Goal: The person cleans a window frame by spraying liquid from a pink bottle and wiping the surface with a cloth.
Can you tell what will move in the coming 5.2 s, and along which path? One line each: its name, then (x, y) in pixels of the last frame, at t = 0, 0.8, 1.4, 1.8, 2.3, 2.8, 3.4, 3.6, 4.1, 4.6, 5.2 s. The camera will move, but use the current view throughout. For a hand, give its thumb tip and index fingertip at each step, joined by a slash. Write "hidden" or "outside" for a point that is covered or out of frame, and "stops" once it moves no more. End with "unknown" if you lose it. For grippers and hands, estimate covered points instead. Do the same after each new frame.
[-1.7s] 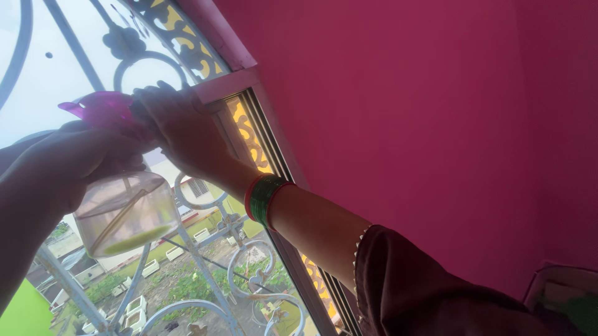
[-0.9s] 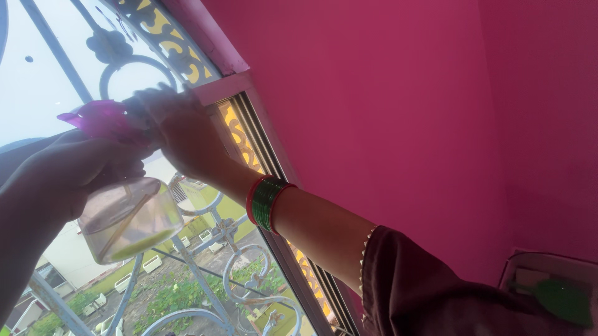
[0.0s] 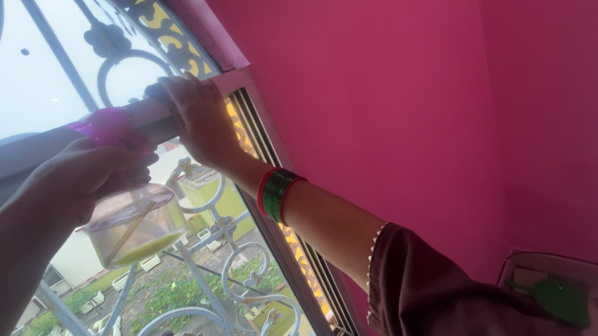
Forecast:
spray bottle with pink trigger head: (128, 192) (161, 172) (149, 192) (163, 199) (176, 238) (159, 205) (167, 219) (165, 222) (229, 300) (257, 327) (198, 330)
dark brown cleaning cloth: (161, 91) (175, 107) (194, 84) (207, 131) (191, 143) (186, 134) (188, 137) (185, 136) (210, 150) (186, 123) (186, 124)
left hand: (140, 152)/(144, 141) (163, 144)/(162, 132) (162, 152)/(158, 139) (170, 163)/(168, 151) (189, 200)/(183, 187) (168, 173)/(163, 165) (187, 186)/(176, 175) (186, 186)/(175, 176) (240, 264)/(206, 230) (266, 298)/(209, 262) (234, 323)/(184, 294)
right hand: (168, 103)/(159, 74) (189, 129)/(174, 93) (199, 87)/(185, 64) (219, 139)/(203, 126) (212, 155)/(192, 135) (211, 160)/(183, 135) (211, 161)/(186, 132) (212, 156)/(186, 129) (224, 161)/(204, 151) (201, 137)/(180, 124) (200, 137)/(187, 133)

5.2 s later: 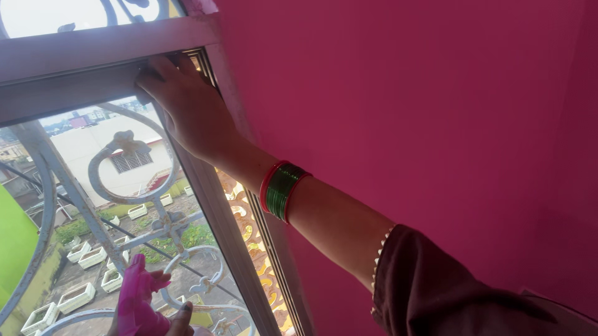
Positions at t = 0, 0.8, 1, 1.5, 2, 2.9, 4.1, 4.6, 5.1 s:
spray bottle with pink trigger head: (145, 308) (83, 310) (67, 308) (80, 318) (101, 315) (167, 296) (150, 285) (149, 287) (177, 284)
dark brown cleaning cloth: (148, 82) (139, 76) (133, 78) (162, 99) (147, 101) (184, 131) (186, 111) (165, 90) (159, 91)
left hand: (186, 306)/(137, 267) (127, 298)/(71, 252) (119, 302)/(61, 258) (133, 326)/(104, 298) (150, 311)/(101, 263) (194, 289)/(160, 241) (187, 295)/(166, 257) (189, 294)/(157, 245) (207, 279)/(169, 227)
right hand: (165, 100)/(146, 93) (163, 96)/(135, 77) (153, 95)/(130, 81) (180, 117)/(159, 99) (165, 115)/(149, 100) (187, 136)/(179, 130) (189, 121)/(181, 111) (168, 101)/(162, 83) (164, 107)/(154, 85)

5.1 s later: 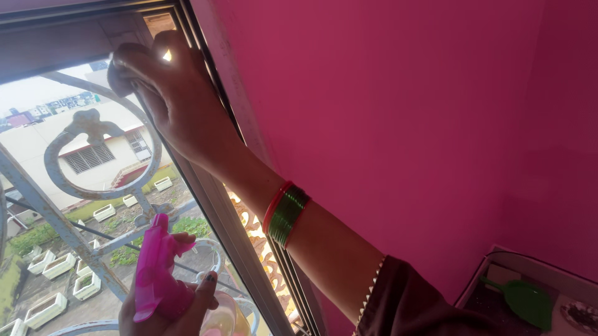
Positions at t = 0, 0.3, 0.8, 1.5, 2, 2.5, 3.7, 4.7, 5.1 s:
spray bottle with pink trigger head: (174, 289) (181, 296) (187, 284) (183, 269) (191, 251) (170, 237) (184, 291) (166, 299) (170, 291)
dark brown cleaning cloth: (125, 69) (146, 91) (150, 109) (140, 111) (159, 107) (156, 115) (151, 136) (144, 139) (166, 131)
left hand: (207, 280)/(157, 228) (209, 281)/(159, 234) (212, 268)/(157, 219) (208, 246)/(147, 193) (206, 219)/(181, 183) (187, 208)/(167, 176) (208, 272)/(155, 217) (193, 278)/(156, 236) (199, 270)/(152, 218)
right hand: (133, 88)/(119, 61) (154, 103)/(143, 87) (159, 125)/(149, 109) (146, 129)/(128, 101) (162, 122)/(150, 103) (159, 131)/(142, 115) (156, 153)/(143, 137) (147, 157)/(134, 136) (162, 156)/(148, 131)

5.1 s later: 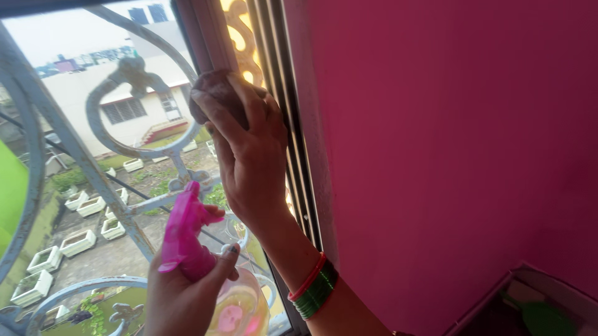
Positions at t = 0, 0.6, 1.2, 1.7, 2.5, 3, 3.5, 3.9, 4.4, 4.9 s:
spray bottle with pink trigger head: (206, 269) (212, 269) (200, 263) (217, 260) (209, 254) (210, 267) (208, 277) (209, 286) (223, 255) (215, 280)
dark brown cleaning cloth: (219, 97) (245, 113) (235, 134) (233, 140) (228, 136) (236, 140) (238, 154) (227, 140) (237, 154) (243, 167)
left hand: (236, 252)/(193, 190) (240, 260)/(211, 203) (234, 258)/(209, 212) (243, 246)/(202, 185) (239, 240)/(192, 174) (236, 250)/(192, 185) (233, 258)/(188, 194) (235, 268)/(192, 203) (249, 240)/(210, 180) (240, 263)/(198, 201)
right hand: (211, 124)/(201, 94) (232, 127)/(230, 116) (229, 141)/(226, 126) (222, 156)/(218, 141) (215, 150)/(214, 143) (229, 150)/(226, 136) (226, 168)/(226, 156) (216, 156)/(215, 144) (228, 166)/(225, 157) (236, 175)/(238, 151)

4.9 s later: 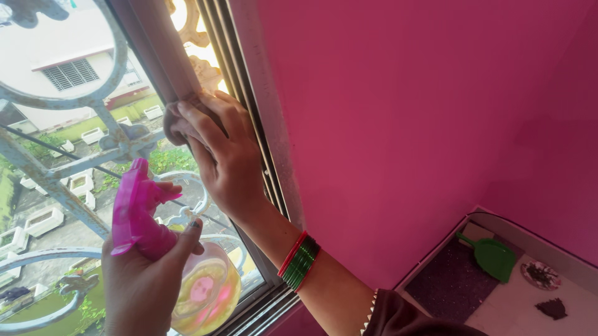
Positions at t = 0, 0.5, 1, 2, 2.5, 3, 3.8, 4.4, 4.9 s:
spray bottle with pink trigger head: (173, 248) (160, 248) (153, 246) (179, 250) (166, 287) (166, 281) (181, 250) (207, 260) (216, 252)
dark brown cleaning cloth: (190, 121) (174, 119) (166, 111) (181, 127) (178, 124) (194, 141) (196, 138) (202, 125) (207, 136)
left hand: (200, 228)/(140, 165) (186, 228)/(137, 165) (181, 224)/(154, 180) (207, 230)/(179, 195) (196, 260)/(164, 224) (191, 255)/(161, 219) (207, 234)/(183, 193) (233, 237)/(219, 203) (236, 228)/(223, 204)
right hand: (184, 131)/(180, 101) (179, 129)/(162, 97) (171, 124)/(147, 99) (188, 142)/(164, 121) (184, 135)/(167, 114) (201, 152)/(184, 136) (200, 149)/(187, 132) (208, 137)/(198, 114) (212, 147)/(203, 129)

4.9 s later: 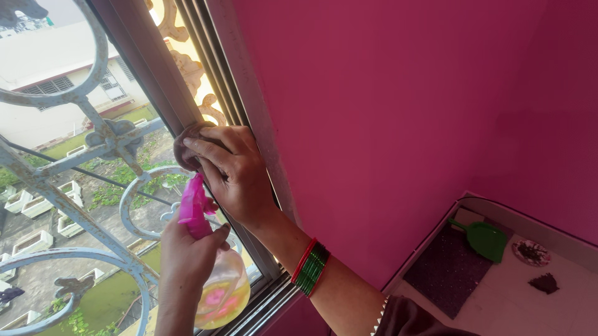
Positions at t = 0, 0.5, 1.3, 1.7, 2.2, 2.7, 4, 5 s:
spray bottle with pink trigger head: (211, 252) (205, 259) (188, 260) (191, 254) (191, 282) (199, 288) (188, 258) (205, 255)
dark brown cleaning cloth: (194, 146) (197, 163) (168, 143) (170, 160) (184, 171) (187, 184) (185, 164) (208, 175)
left hand: (228, 228)/(214, 207) (220, 236)/(203, 214) (206, 234)/(168, 194) (206, 231)/(162, 188) (205, 257)/(160, 221) (214, 259)/(186, 237) (213, 240)/(194, 209) (227, 233)/(206, 203)
right hand: (199, 155)/(190, 140) (203, 175)/(191, 159) (178, 159)/(156, 136) (184, 172)/(160, 154) (189, 187)/(173, 169) (196, 199)/(183, 183) (185, 173)/(174, 158) (211, 184)/(203, 174)

